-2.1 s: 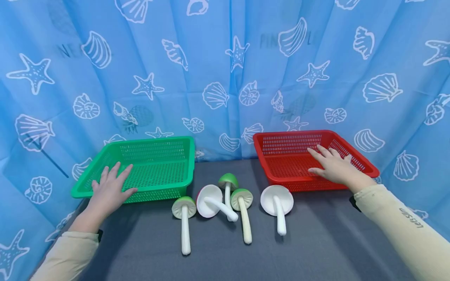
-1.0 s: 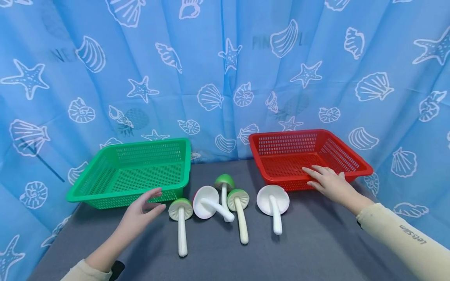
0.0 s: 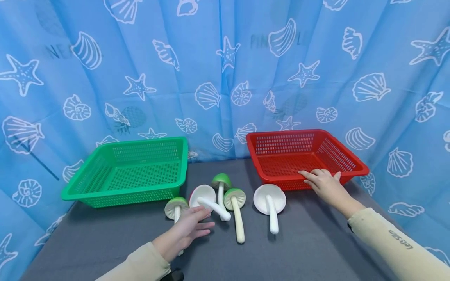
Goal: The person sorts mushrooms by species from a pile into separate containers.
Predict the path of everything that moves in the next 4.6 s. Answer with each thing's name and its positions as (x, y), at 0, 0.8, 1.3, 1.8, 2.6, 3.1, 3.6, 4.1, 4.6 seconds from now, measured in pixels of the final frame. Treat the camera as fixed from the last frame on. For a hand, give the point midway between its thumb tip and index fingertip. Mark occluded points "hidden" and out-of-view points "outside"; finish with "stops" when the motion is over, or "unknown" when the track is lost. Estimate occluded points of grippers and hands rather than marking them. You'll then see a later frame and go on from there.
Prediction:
smaller red-capped mushroom with white stem: (208, 203) (208, 201) (217, 181) (245, 165) (273, 147) (276, 145) (274, 158) stops
left hand: (211, 209) (219, 206) (227, 189) (251, 175) (277, 157) (281, 153) (268, 152) (244, 166) (247, 194)

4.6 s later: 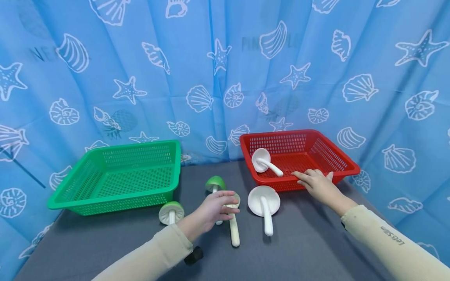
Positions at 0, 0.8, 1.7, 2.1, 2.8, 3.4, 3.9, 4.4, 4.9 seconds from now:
larger red-capped mushroom with white stem: (265, 207) (265, 207) (267, 205) (264, 210) (265, 200) (274, 176) (274, 161) (271, 152) (274, 149)
left hand: (240, 196) (262, 216) (276, 215) (273, 220) (271, 210) (280, 185) (280, 168) (277, 158) (277, 155)

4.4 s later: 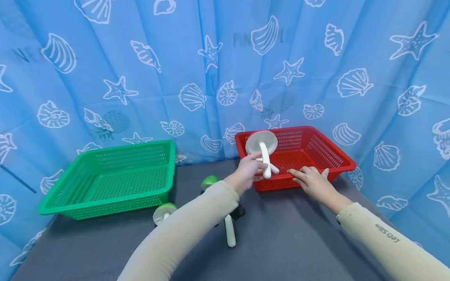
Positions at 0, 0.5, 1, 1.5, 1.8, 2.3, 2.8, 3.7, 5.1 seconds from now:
larger red-capped mushroom with white stem: (264, 150) (267, 148) (281, 152) stops
left hand: (272, 156) (272, 153) (267, 155) (249, 159) (232, 167) (212, 171) (192, 175) (149, 191) (137, 196)
right hand: (297, 177) (296, 177) (297, 177) (296, 177) (295, 177) (292, 171) (283, 171) (263, 185) (242, 207)

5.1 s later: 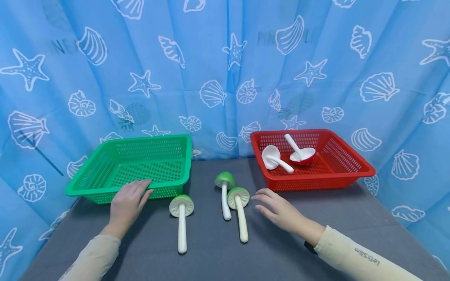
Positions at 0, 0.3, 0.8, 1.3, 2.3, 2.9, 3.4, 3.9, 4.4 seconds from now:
green-capped mushroom with cream stem: (240, 209) (240, 209) (240, 209) (240, 209) (236, 196) (224, 175) (210, 163) (192, 153) (173, 146)
right hand: (258, 205) (256, 205) (252, 203) (248, 205) (241, 192) (230, 172) (216, 158) (197, 149) (179, 142)

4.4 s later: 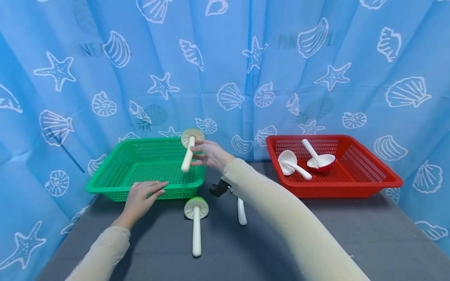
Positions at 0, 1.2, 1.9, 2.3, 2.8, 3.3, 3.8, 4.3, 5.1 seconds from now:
green-capped mushroom with cream stem: (190, 148) (183, 167) stops
green-capped mushroom with curved white stem: (240, 204) (240, 204) (240, 204) (240, 204) (240, 204) (240, 204) (242, 196) (241, 189) (233, 171)
right hand: (196, 144) (210, 147) (236, 157) (249, 169) (253, 183) (251, 195) (245, 196) (244, 189) (238, 169)

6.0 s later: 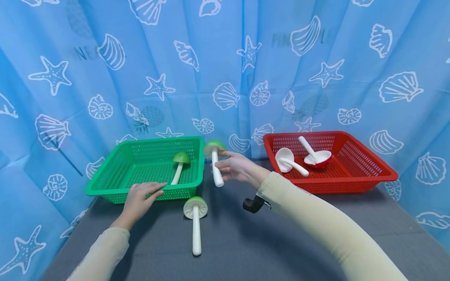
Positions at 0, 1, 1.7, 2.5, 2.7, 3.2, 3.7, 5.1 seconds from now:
green-capped mushroom with curved white stem: (215, 160) (189, 152) (183, 166) (184, 170) stops
right hand: (220, 158) (194, 151) (184, 153) (212, 155) (218, 159) (221, 178) (218, 201) (200, 221)

